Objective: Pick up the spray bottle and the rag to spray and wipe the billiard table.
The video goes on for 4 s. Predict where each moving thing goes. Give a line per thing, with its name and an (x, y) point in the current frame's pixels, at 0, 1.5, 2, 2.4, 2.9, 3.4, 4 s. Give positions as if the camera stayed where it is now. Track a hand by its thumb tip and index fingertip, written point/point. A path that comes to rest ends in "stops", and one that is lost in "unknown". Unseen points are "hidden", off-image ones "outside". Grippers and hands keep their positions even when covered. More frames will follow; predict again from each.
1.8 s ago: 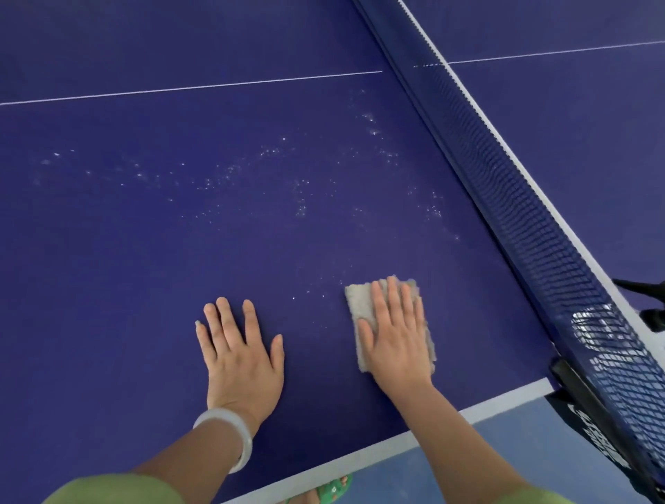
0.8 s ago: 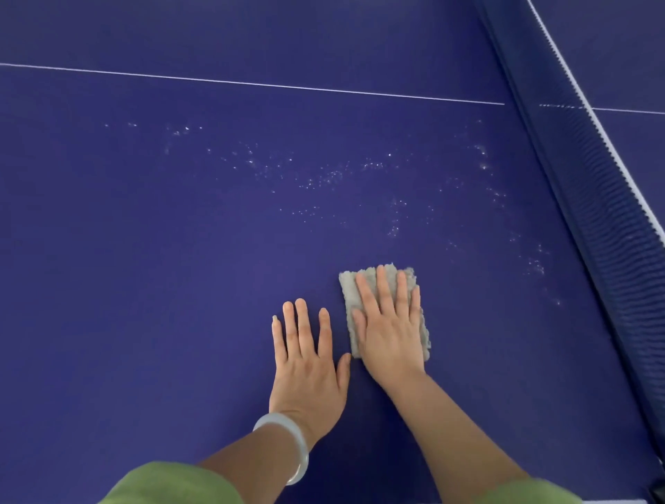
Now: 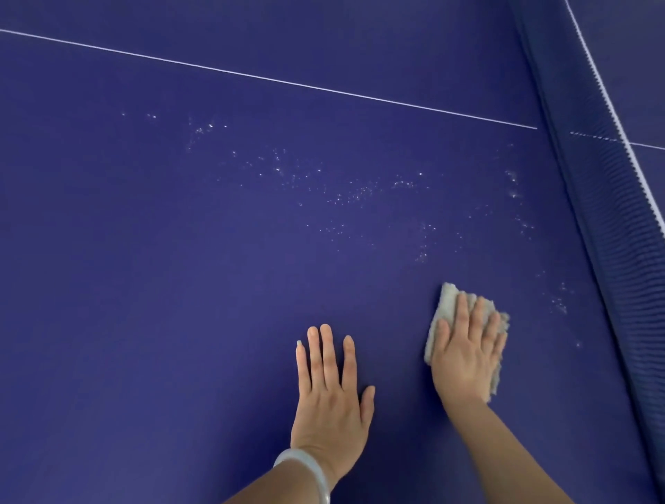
grey cleaning rag: (468, 338) (371, 339) (480, 377) (541, 415) (571, 296) (576, 325) (573, 262)
left hand: (366, 385)/(339, 341) (283, 328)/(263, 295) (399, 307)/(381, 279) (463, 294)/(436, 262) (461, 295)/(431, 268) stops
right hand: (447, 321)/(468, 298) (352, 345)/(346, 306) (461, 375)/(461, 336) (521, 406)/(517, 371) (558, 281)/(581, 263) (558, 310)/(575, 291) (561, 249)/(566, 229)

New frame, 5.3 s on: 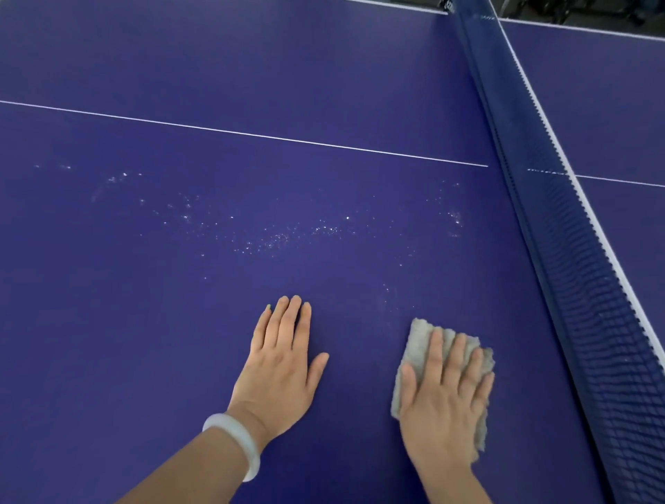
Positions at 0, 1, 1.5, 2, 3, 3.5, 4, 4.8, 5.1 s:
grey cleaning rag: (444, 385) (472, 293) (521, 297) (438, 232) (425, 203) (472, 266) (453, 262) (359, 219) (385, 171)
left hand: (319, 350)/(299, 312) (324, 346)/(305, 314) (398, 295)/(385, 266) (394, 297)/(383, 269) (397, 297)/(386, 267) (399, 295)/(389, 261) (254, 293)/(222, 265) (229, 293)/(187, 279) (229, 294)/(186, 279)
right hand: (410, 367)/(439, 339) (446, 278)/(463, 253) (494, 281)/(517, 260) (416, 229)/(420, 204) (408, 194)/(414, 171) (451, 251)/(470, 230) (432, 249)/(455, 231) (337, 215)/(341, 189) (365, 163)/(384, 152)

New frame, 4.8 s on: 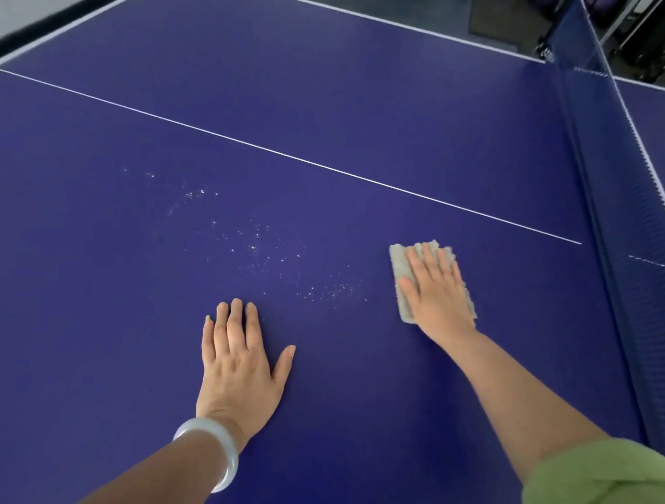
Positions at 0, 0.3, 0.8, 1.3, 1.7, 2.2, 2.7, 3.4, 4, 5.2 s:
grey cleaning rag: (431, 283) (464, 230) (408, 252) (339, 278) (510, 390) (482, 408) (359, 367) (334, 269) (295, 238) (234, 370)
left hand: (287, 345)/(244, 317) (286, 346)/(244, 316) (286, 346)/(243, 317) (286, 348)/(246, 314) (286, 347)/(245, 312) (284, 344)/(245, 311) (168, 333)/(159, 300) (124, 332)/(102, 302) stops
right hand: (409, 275)/(416, 245) (444, 219)/(465, 208) (386, 245)/(395, 218) (315, 268)/(328, 238) (490, 373)/(518, 354) (467, 387)/(498, 364) (333, 355)/(366, 320) (306, 259)/(336, 236) (270, 232)/(291, 207) (213, 356)/(256, 321)

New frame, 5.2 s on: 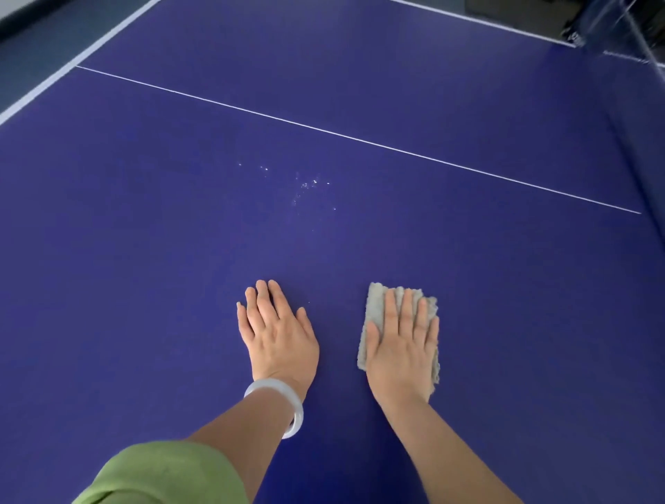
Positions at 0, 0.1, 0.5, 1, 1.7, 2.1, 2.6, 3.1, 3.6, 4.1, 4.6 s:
grey cleaning rag: (400, 334) (397, 329) (435, 318) (397, 324) (392, 274) (288, 270) (302, 263) (284, 187) (297, 159) (325, 210) (298, 219)
left hand: (297, 310)/(268, 285) (297, 312)/(272, 282) (179, 313)/(167, 278) (175, 314)/(166, 279) (173, 311)/(168, 281) (173, 314)/(168, 288) (147, 222)/(139, 202) (149, 230)/(140, 210) (151, 229)/(142, 210) (151, 229)/(141, 210) (151, 230)/(140, 205)
right hand: (382, 323)/(406, 292) (374, 319)/(390, 286) (416, 302)/(445, 286) (387, 318)/(403, 289) (371, 263)/(397, 244) (266, 259)/(290, 232) (285, 247)/(312, 227) (269, 172)/(285, 157) (282, 139)/(307, 139) (303, 198)/(332, 184) (275, 211)/(297, 188)

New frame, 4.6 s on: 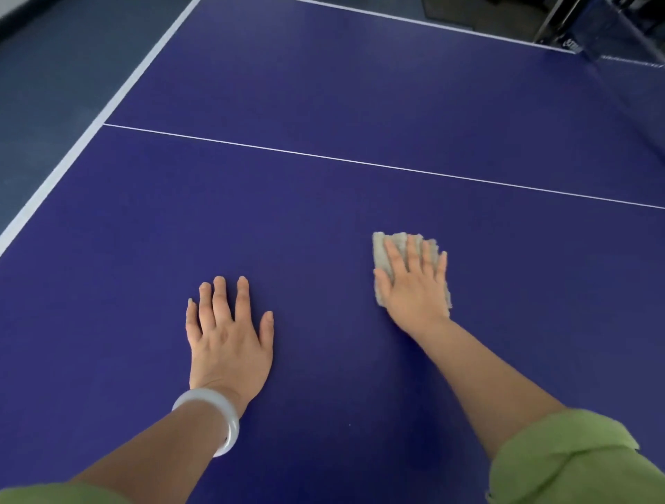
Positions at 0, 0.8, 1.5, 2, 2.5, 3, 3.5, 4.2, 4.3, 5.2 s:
grey cleaning rag: (410, 273) (503, 390) (399, 312) (346, 461) (349, 489) outside outside outside outside outside
left hand: (264, 315)/(236, 284) (255, 313)/(239, 284) (168, 475)/(150, 424) (155, 479)/(145, 423) (162, 478)/(146, 425) outside/(223, 473) outside outside outside outside
right hand: (385, 269)/(398, 238) (479, 378)/(500, 345) (371, 303)/(397, 280) (316, 477)/(324, 412) (317, 499)/(329, 430) outside outside outside outside outside

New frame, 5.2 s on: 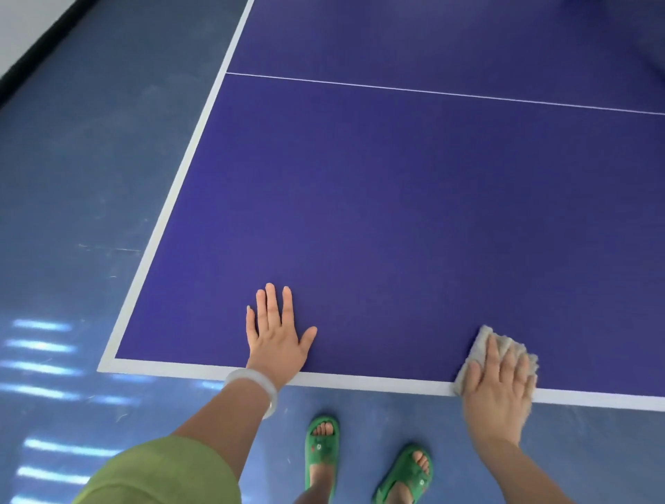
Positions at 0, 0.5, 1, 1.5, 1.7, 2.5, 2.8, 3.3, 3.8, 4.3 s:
grey cleaning rag: (497, 367) (495, 370) (502, 385) (575, 396) (570, 410) outside outside outside outside outside
left hand: (311, 323)/(281, 287) (407, 347)/(392, 301) (445, 355)/(399, 299) (469, 357)/(403, 300) (439, 358)/(401, 300) outside outside outside outside outside
right hand: (477, 365)/(492, 346) (475, 367)/(481, 336) (483, 379)/(491, 349) (590, 380)/(599, 411) (598, 397)/(584, 414) outside outside outside outside outside

